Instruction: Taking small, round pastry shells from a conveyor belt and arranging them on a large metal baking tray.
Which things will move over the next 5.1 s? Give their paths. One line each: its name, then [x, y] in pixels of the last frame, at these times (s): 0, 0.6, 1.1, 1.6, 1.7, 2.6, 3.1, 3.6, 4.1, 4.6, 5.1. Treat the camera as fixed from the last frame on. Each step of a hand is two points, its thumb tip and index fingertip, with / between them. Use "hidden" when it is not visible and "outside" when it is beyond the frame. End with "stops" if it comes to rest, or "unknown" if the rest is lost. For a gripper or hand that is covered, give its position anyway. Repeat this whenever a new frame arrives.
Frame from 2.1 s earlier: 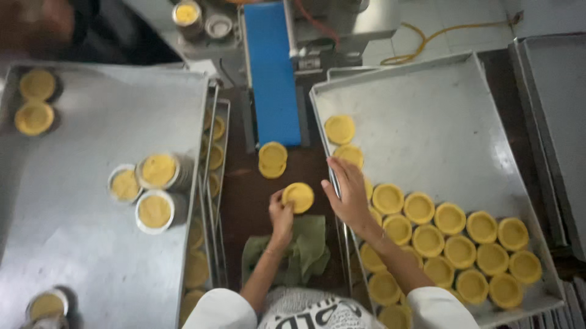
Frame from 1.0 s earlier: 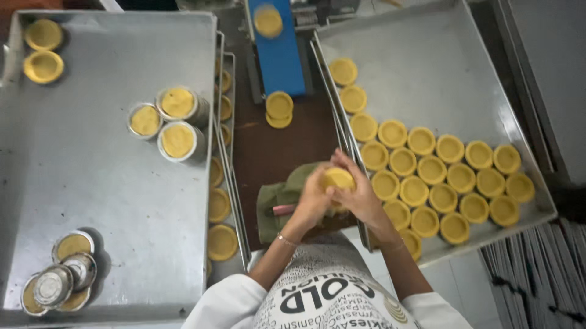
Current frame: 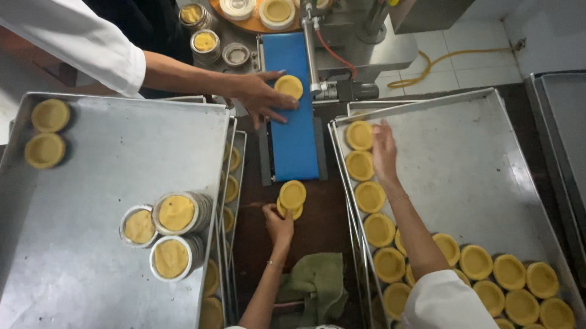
round yellow pastry shell: [289, 208] [316, 250] outside outside [402, 328] [405, 205] stops
round yellow pastry shell: [293, 193] [293, 193] [293, 193] [293, 193] [293, 193] [320, 251] [361, 314] [388, 290] [442, 213] [435, 215] [435, 215]
round yellow pastry shell: [288, 89] [288, 89] [288, 89] [288, 89] [288, 89] [288, 89] [288, 89] [288, 89] [290, 202] [358, 283] outside
left hand: [289, 212]/[276, 208] [314, 252]/[313, 246] outside/[377, 322] outside/[398, 314] outside/[406, 317] [311, 247]/[307, 237] outside/[371, 297] [350, 244]/[339, 229] [290, 202]/[278, 199] [366, 300]/[363, 269] outside
right hand: [373, 129]/[380, 120] [385, 114]/[384, 111] [360, 297]/[398, 261] outside/[395, 289] outside/[396, 280] [378, 262]/[391, 231] [343, 320]/[375, 263] [391, 255]/[361, 243] [437, 211]/[446, 204] [353, 324]/[385, 274] outside/[406, 319]

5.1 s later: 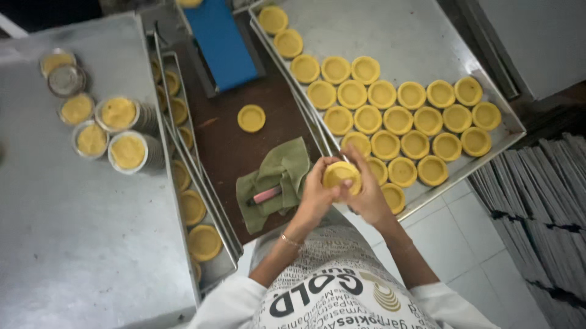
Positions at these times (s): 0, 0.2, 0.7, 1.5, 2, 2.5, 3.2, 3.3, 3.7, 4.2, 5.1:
round yellow pastry shell: [342, 178] [351, 183] [409, 68] [391, 73] stops
round yellow pastry shell: [251, 118] [251, 118] [250, 122] [362, 169] [367, 179] [426, 108] [418, 73] stops
round yellow pastry shell: hidden hidden hidden [277, 52] [277, 52] [277, 52] [277, 52] [270, 70] [317, 117] [389, 168] [463, 74]
left hand: [356, 185]/[343, 161] [366, 207]/[371, 185] [250, 132]/[235, 134] [365, 184]/[357, 152] [382, 188]/[372, 163] [364, 148]/[355, 131] [230, 122]/[223, 127] [240, 113]/[229, 119] [304, 139]/[305, 131] [382, 195]/[379, 164] [412, 117]/[404, 108]
right hand: [336, 184]/[351, 143] [327, 191]/[340, 147] [424, 43]/[415, 47] [350, 162]/[373, 129] [352, 201]/[374, 151] [432, 85]/[424, 84] [417, 109]/[420, 86] [418, 122]/[418, 104] [341, 184]/[338, 171] [392, 155]/[365, 136] [469, 64]/[455, 66]

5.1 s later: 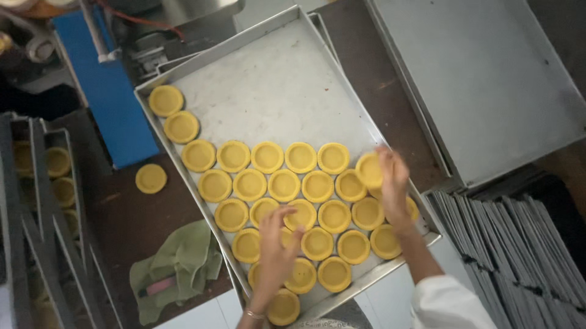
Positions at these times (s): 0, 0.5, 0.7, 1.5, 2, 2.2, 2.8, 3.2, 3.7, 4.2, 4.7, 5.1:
round yellow pastry shell: [372, 170] [366, 154] stops
round yellow pastry shell: [151, 178] [151, 178] [151, 178] [217, 284] [254, 262] [283, 242] [257, 121] [214, 118] [217, 126] stops
round yellow pastry shell: hidden hidden hidden hidden hidden hidden [84, 151] [84, 151] [135, 195] [141, 323] [255, 253] [296, 245]
left hand: [302, 226]/[298, 212] [230, 231]/[227, 223] [162, 202]/[149, 201] [226, 298]/[226, 262] [263, 269]/[257, 239] [288, 247]/[290, 227] [211, 226]/[199, 216] [172, 213]/[163, 211] [166, 178]/[153, 176] [234, 283]/[229, 244] [278, 244]/[280, 206] [297, 243]/[306, 203]
right hand: [385, 154]/[377, 148] [360, 168]/[362, 160] [361, 192]/[362, 182] [209, 286]/[237, 250] [233, 278]/[255, 225] [260, 255]/[274, 202] [248, 92]/[267, 91] [213, 128]/[211, 105] [224, 251]/[228, 225] [191, 272]/[226, 223] [262, 247]/[274, 193] [291, 250]/[284, 209]

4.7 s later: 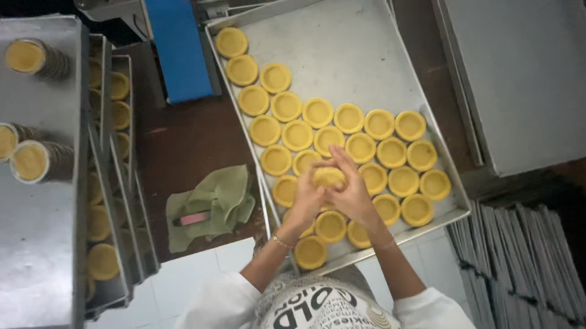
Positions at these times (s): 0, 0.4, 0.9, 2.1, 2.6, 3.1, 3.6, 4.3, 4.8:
round yellow pastry shell: [328, 180] [362, 184] [323, 82] [302, 88] stops
left hand: [333, 189]/[332, 161] [353, 189]/[355, 163] [262, 173]/[247, 166] [197, 171]/[197, 162] [206, 131]/[202, 126] [196, 88]/[201, 97] [189, 86]/[194, 96] [173, 79]/[185, 93] [186, 85]/[191, 94]
right hand: [312, 194]/[329, 148] [337, 202]/[333, 165] [331, 57]/[325, 60] [313, 66]/[314, 53] [319, 58]/[305, 58] [314, 74]/[326, 61] [312, 70]/[326, 63] stops

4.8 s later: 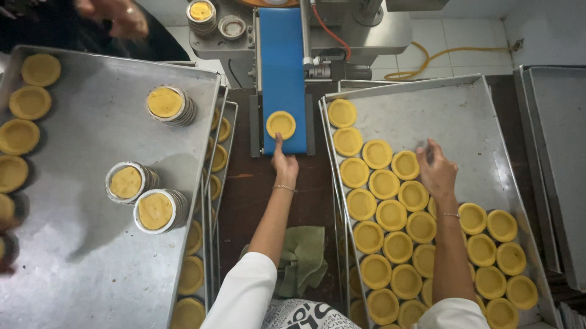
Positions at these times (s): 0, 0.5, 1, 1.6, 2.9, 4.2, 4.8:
round yellow pastry shell: [281, 125] [309, 203] outside outside [445, 174] stops
round yellow pastry shell: hidden [313, 156] [313, 156] [313, 156] [313, 156] [508, 327] [555, 307]
left hand: [281, 131]/[277, 136] [308, 177]/[299, 170] [392, 314]/[389, 257] [413, 328]/[420, 292] [270, 186]/[258, 185] [465, 307]/[466, 271] [515, 314]/[523, 283]
right hand: [421, 148]/[431, 141] [380, 185]/[388, 167] [363, 296]/[414, 248] [380, 310]/[405, 253] [420, 216]/[427, 192] [459, 314]/[483, 262] [493, 301]/[503, 238]

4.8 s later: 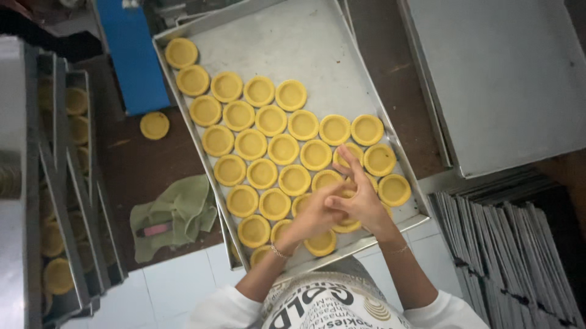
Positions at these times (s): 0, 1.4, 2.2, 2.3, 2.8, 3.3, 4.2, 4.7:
round yellow pastry shell: [344, 196] [323, 100] stops
round yellow pastry shell: [155, 125] [155, 125] [177, 218] [191, 236] [274, 211] [341, 193] [345, 107] [348, 104]
round yellow pastry shell: [168, 155] [168, 155] [168, 155] [168, 155] [168, 155] [168, 155] [168, 155] [190, 176]
left hand: [354, 216]/[359, 185] [168, 150]/[157, 150] [209, 214]/[216, 199] [234, 239]/[234, 205] [296, 212]/[286, 186] [354, 204]/[342, 176] [178, 175]/[164, 174] [194, 167]/[194, 161]
right hand: [322, 207]/[343, 146] [311, 131]/[319, 108] [184, 242]/[231, 200] [195, 232]/[249, 192] [268, 226]/[295, 175] [328, 186]/[326, 164] [350, 124]/[351, 112] [207, 221]/[211, 208]

